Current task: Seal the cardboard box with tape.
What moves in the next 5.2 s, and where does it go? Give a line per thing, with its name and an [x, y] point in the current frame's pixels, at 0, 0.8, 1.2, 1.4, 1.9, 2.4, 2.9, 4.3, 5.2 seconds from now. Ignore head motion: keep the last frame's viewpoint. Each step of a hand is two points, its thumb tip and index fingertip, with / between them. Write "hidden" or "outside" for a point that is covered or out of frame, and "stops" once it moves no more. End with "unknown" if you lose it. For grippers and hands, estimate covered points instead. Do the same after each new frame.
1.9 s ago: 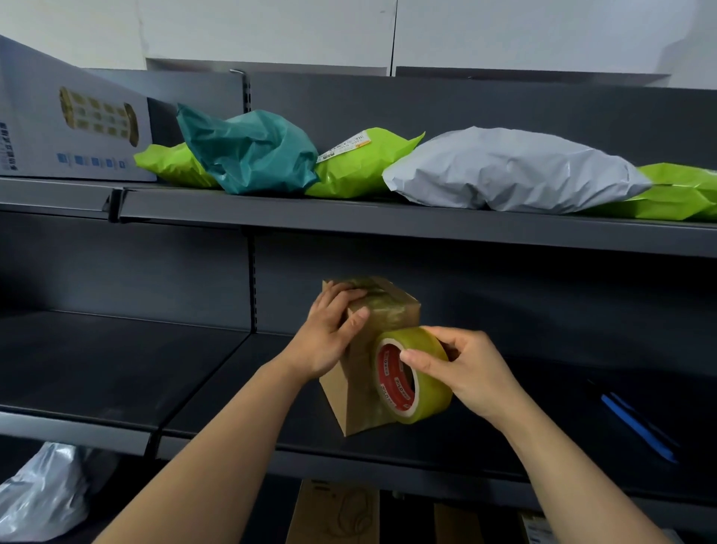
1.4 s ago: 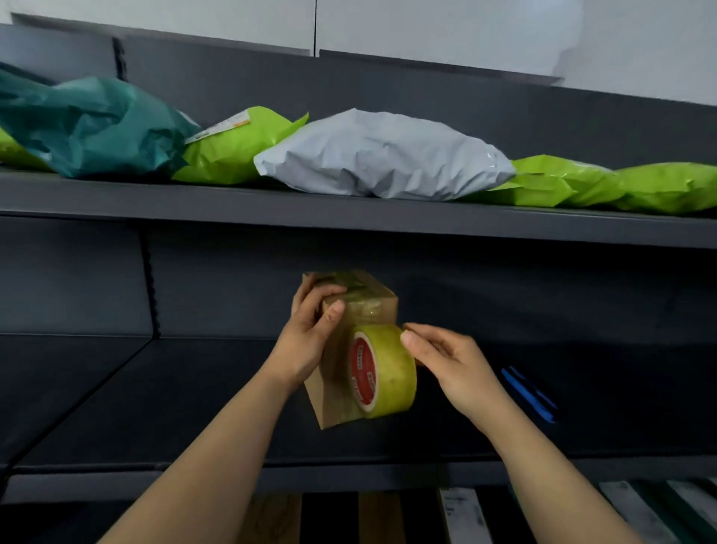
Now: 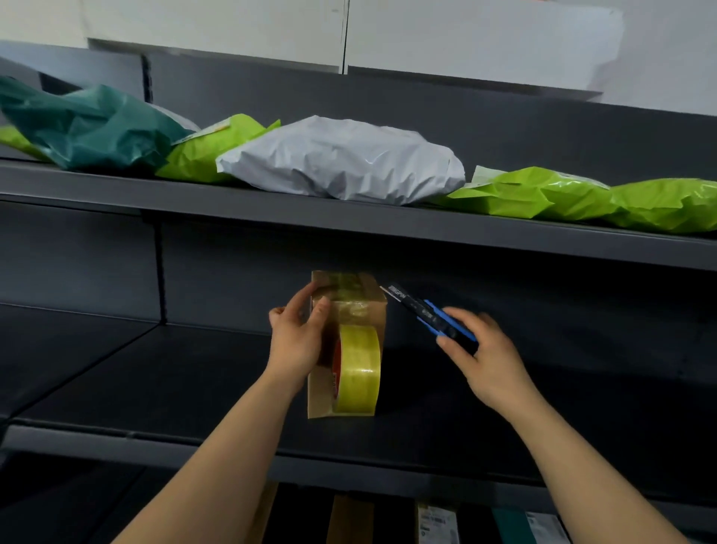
yellow tape roll: [356, 369] [337, 360] [337, 354] [333, 353] [332, 357] [331, 360] [319, 381] [247, 366] [247, 391]
blue and black utility knife: [431, 315] [408, 309] [407, 318] [434, 313] [436, 417] stops
left hand: [325, 295]/[316, 280] [353, 311]/[342, 316] [351, 305]/[341, 314] [351, 304]/[338, 312] [350, 298]/[333, 307] [349, 304]/[336, 306] [338, 325]/[325, 333] [259, 325]/[230, 323] [269, 341]/[238, 325]
right hand: [440, 336]/[440, 307] [428, 313]/[415, 285] [424, 316]/[408, 288] [444, 332]/[442, 303] [416, 360]/[418, 334] [364, 298]/[352, 285] [371, 294]/[360, 284] [340, 297]/[352, 290] [370, 302]/[393, 267]

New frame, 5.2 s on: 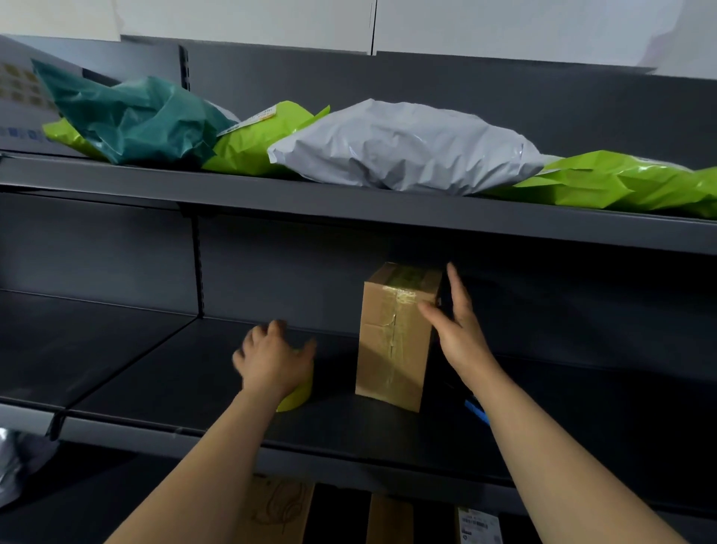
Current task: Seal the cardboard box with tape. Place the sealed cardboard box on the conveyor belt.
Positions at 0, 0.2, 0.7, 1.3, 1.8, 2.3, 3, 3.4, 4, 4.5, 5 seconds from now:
taped cardboard box with label: [398, 335] [398, 335] [385, 341] [399, 378] [393, 385] [394, 411] [404, 459] outside hidden hidden hidden
yellow tape roll: [289, 388] [272, 377] [272, 377] [272, 377] [272, 377] [272, 377] [272, 377] [272, 377] hidden hidden hidden
left hand: [311, 338]/[278, 321] [378, 306]/[348, 268] [386, 293]/[334, 279] [352, 313]/[317, 330] [344, 330]/[304, 340] [347, 357]/[312, 337] [366, 416]/[362, 385] outside unknown
right hand: [419, 299]/[443, 261] [446, 316]/[441, 297] [422, 319]/[403, 293] [446, 345]/[439, 340] [445, 371]/[477, 359] [431, 397]/[522, 403] [413, 455]/[466, 422] outside unknown

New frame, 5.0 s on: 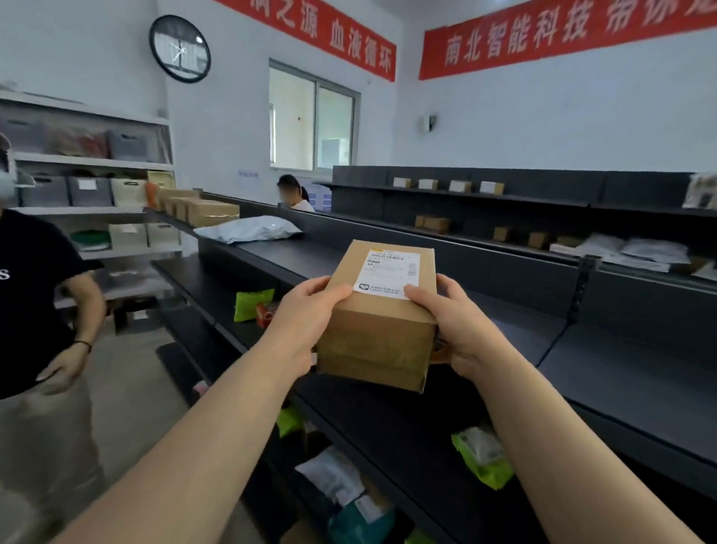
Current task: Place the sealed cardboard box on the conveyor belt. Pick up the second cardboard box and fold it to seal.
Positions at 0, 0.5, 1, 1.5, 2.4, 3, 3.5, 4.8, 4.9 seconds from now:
taped cardboard box with label: [379, 313] [332, 256] [306, 240] [276, 228] [276, 225] [252, 214] hidden hidden hidden
left hand: [348, 280]/[342, 273] [313, 238]/[316, 237] [292, 226]/[292, 227] [269, 216]/[272, 221] [270, 213]/[276, 218] [284, 212]/[290, 208] [353, 336]/[359, 338] unknown
right hand: [407, 283]/[429, 272] [352, 240]/[369, 238] [323, 227]/[334, 227] [294, 220]/[304, 222] [293, 216]/[306, 229] [299, 215]/[317, 221] [350, 353]/[360, 355] unknown

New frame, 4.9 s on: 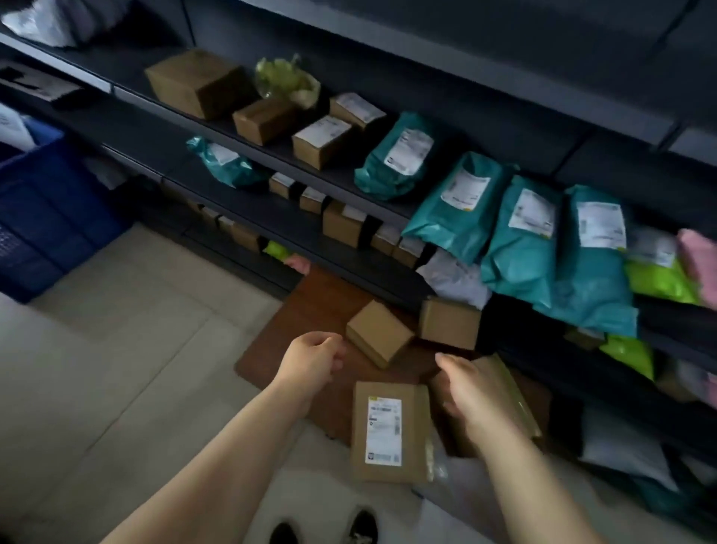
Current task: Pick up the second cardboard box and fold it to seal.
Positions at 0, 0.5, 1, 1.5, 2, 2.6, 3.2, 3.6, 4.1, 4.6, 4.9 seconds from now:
cardboard box with loose flaps: [391, 432] [396, 428] [386, 431] [370, 370] [267, 227] outside outside outside outside outside outside
left hand: [335, 338]/[345, 340] [366, 398]/[362, 402] [372, 408]/[368, 407] [344, 346]/[344, 347] [260, 191]/[219, 204] outside outside outside outside outside outside
right hand: [438, 353]/[440, 354] [420, 413]/[426, 408] [399, 411]/[406, 401] [381, 341]/[388, 330] [320, 162]/[306, 162] outside outside outside outside outside outside

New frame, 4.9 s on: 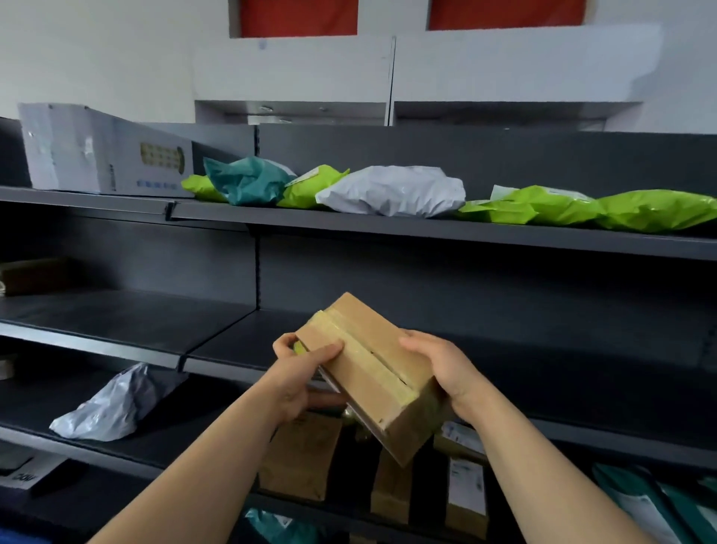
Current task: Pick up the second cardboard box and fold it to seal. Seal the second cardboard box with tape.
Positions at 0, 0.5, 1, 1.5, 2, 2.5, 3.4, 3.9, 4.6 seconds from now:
yellow tape roll: [300, 349] [300, 349] [300, 349] [300, 349] [300, 349] [300, 349] [318, 345] [296, 344] [286, 346]
cardboard box with loose flaps: [372, 376] [407, 343] [422, 355] [420, 355] [406, 349] [403, 342] [389, 338] stops
left hand: [346, 350]/[312, 335] [372, 301]/[362, 312] [407, 329]/[364, 324] [409, 314]/[369, 303] [373, 316]/[343, 320] [360, 306]/[345, 316] [247, 330]/[247, 337] [258, 344]/[256, 336] [245, 334]/[248, 338]
right hand: [402, 339]/[388, 337] [427, 289]/[413, 312] [426, 330]/[427, 330] [444, 334]/[452, 332] [441, 326]/[434, 328] [439, 307]/[452, 307] [316, 351]/[315, 333] [292, 339]/[295, 329] [282, 347]/[279, 333]

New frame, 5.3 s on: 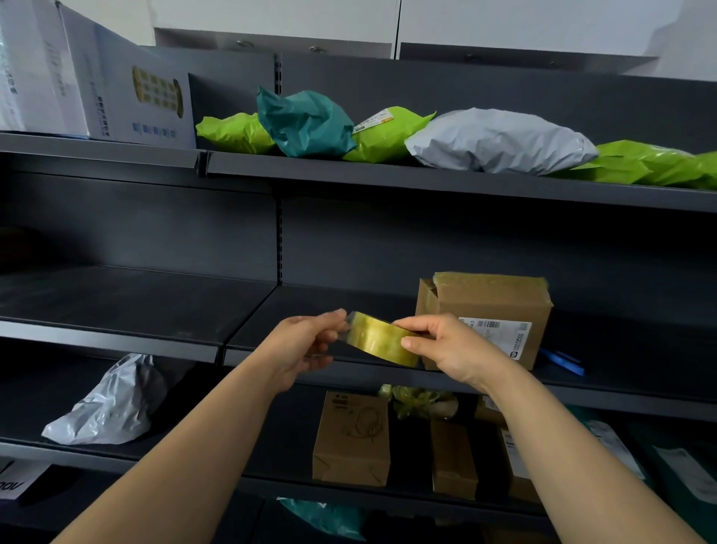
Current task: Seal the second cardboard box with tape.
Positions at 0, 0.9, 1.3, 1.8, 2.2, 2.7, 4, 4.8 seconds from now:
yellow tape roll: [383, 339] [528, 337] [538, 312] [467, 343] [433, 345] [417, 348] [423, 356] [506, 262]
left hand: [345, 315]/[348, 324] [330, 277]/[331, 281] [470, 304]/[472, 305] [357, 343]/[360, 348] [339, 348]/[342, 351] [340, 352]/[325, 335] [381, 326]/[385, 341] [433, 255]/[436, 266]
right hand: [402, 339]/[385, 322] [530, 350]/[535, 329] [541, 324]/[542, 296] [467, 347]/[465, 321] [432, 346]/[430, 323] [415, 349]/[414, 326] [419, 362]/[425, 332] [517, 270]/[516, 237]

